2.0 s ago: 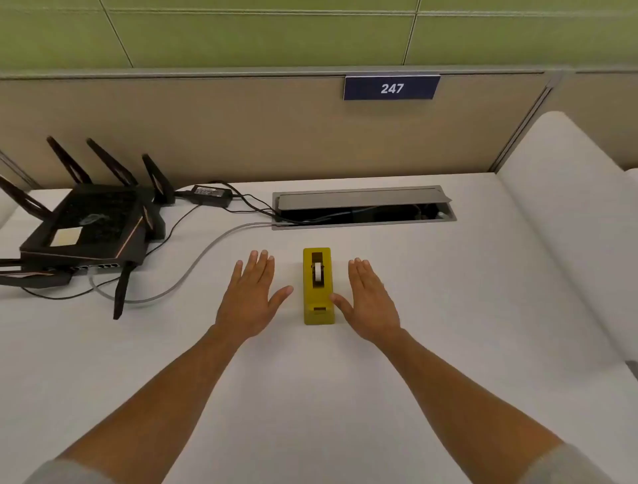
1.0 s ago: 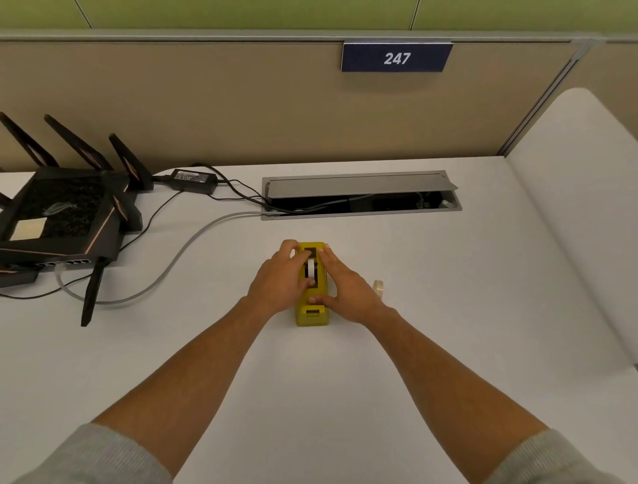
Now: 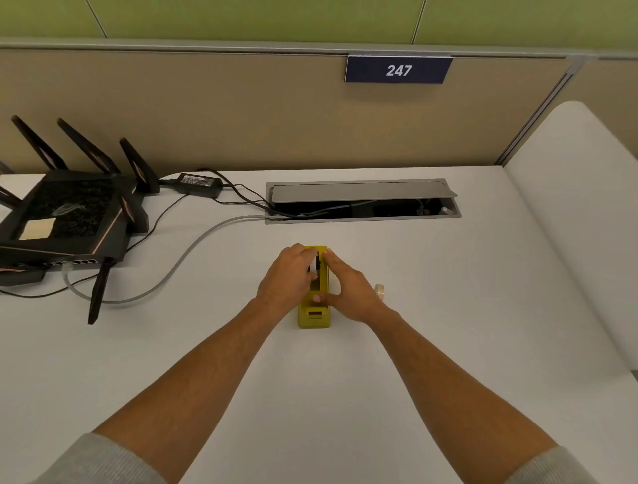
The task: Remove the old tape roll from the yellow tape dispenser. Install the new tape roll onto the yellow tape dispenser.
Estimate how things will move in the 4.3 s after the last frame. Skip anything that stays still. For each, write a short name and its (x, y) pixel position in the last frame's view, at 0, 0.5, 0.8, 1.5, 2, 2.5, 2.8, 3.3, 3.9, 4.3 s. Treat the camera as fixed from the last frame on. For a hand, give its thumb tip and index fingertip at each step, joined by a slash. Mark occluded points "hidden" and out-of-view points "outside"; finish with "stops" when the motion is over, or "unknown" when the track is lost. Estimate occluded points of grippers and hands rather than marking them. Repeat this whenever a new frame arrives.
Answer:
white tape roll: (313, 264) (311, 281) (304, 300) (265, 319) (265, 322) hidden hidden hidden hidden hidden
black spindle with metal pin: (318, 264) (318, 282) (315, 300) (329, 321) (328, 328) (325, 327) (324, 324) (314, 314) (312, 312) (318, 311)
clear yellowish tape roll: (380, 292) (380, 292) (380, 292) (380, 292) (380, 292) (380, 292) (380, 292) (377, 294) (376, 291) (337, 304)
left hand: (315, 269)/(314, 245) (312, 290)/(314, 263) (312, 313)/(310, 283) (274, 332)/(266, 308) (274, 332)/(256, 303) (321, 335)/(323, 310) (322, 333)/(324, 313) (310, 324)/(311, 303) (309, 321)/(309, 299) (315, 321)/(316, 299)
right hand: (311, 293)/(324, 249) (315, 291)/(314, 270) (313, 306)/(312, 293) (328, 326)/(329, 312) (327, 333)/(327, 319) (326, 330)/(324, 316) (326, 328)/(328, 310) (389, 284)/(389, 292) (373, 291)/(389, 313) (336, 307)/(335, 317)

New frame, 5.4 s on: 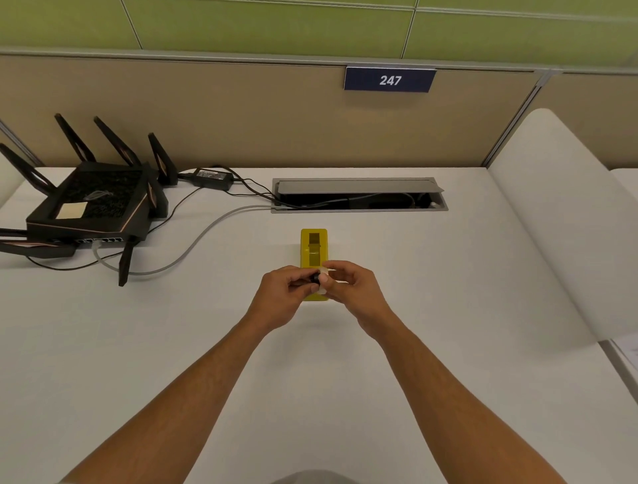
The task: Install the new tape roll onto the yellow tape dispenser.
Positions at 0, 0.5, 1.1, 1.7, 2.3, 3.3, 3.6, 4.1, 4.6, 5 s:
black spindle with metal pin: (316, 278) (313, 263) (312, 242) (312, 242) (312, 249) hidden hidden (316, 249) stops
clear yellowish tape roll: (323, 278) (318, 265) (317, 244) (316, 245) (315, 250) stops
left hand: (315, 286)/(320, 269) (313, 270)/(315, 255) (311, 246)/(311, 236) (310, 246)/(310, 237) (312, 258)/(310, 237) (315, 259)/(309, 235) (317, 260)/(308, 232) (314, 270)/(306, 236) stops
right hand: (322, 272)/(321, 264) (326, 272)/(317, 250) (319, 246)/(316, 231) (319, 247)/(317, 231) (321, 251)/(316, 235) (316, 258)/(316, 257) (318, 254)/(318, 252) (319, 256)/(320, 258) (321, 270)/(320, 267) (321, 283)/(321, 280)

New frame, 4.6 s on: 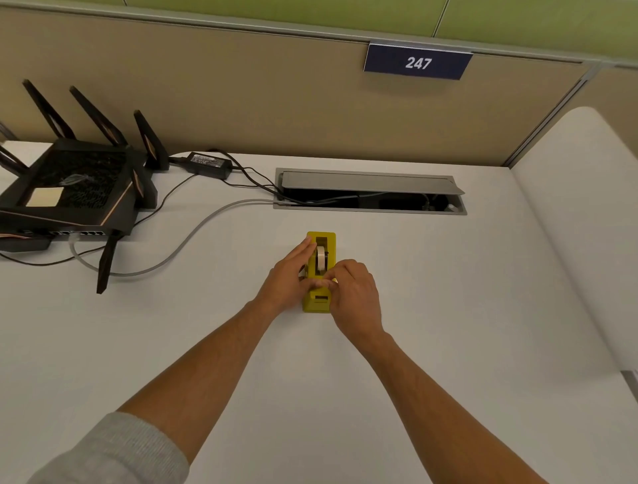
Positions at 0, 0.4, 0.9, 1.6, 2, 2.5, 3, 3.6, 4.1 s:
right hand: (329, 283)/(328, 280) (329, 300)/(329, 298) (326, 312)/(327, 307) (322, 329)/(324, 325) (323, 333)/(325, 331) (323, 335)/(326, 330) (326, 301)/(340, 304) (319, 304)/(337, 286) (325, 310)/(340, 286)

